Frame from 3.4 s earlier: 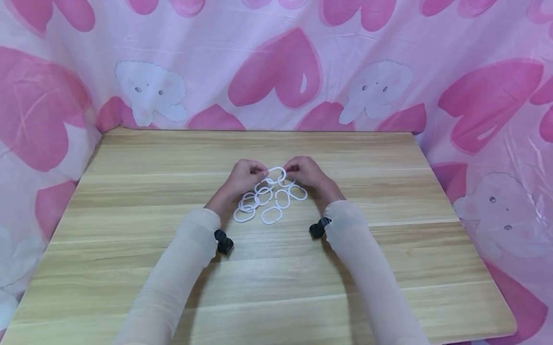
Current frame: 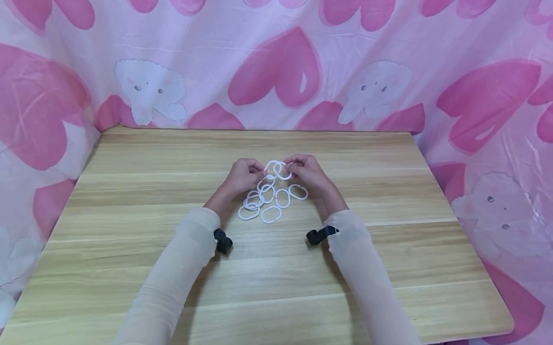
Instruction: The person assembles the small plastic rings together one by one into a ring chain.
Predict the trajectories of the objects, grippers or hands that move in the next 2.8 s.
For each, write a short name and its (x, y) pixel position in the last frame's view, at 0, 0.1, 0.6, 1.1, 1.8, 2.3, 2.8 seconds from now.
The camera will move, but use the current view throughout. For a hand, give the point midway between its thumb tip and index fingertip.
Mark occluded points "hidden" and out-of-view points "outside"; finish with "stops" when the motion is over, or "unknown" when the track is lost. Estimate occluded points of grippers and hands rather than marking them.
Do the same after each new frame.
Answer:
left hand: (266, 173) (266, 173) (266, 173) (269, 170) (272, 165) stops

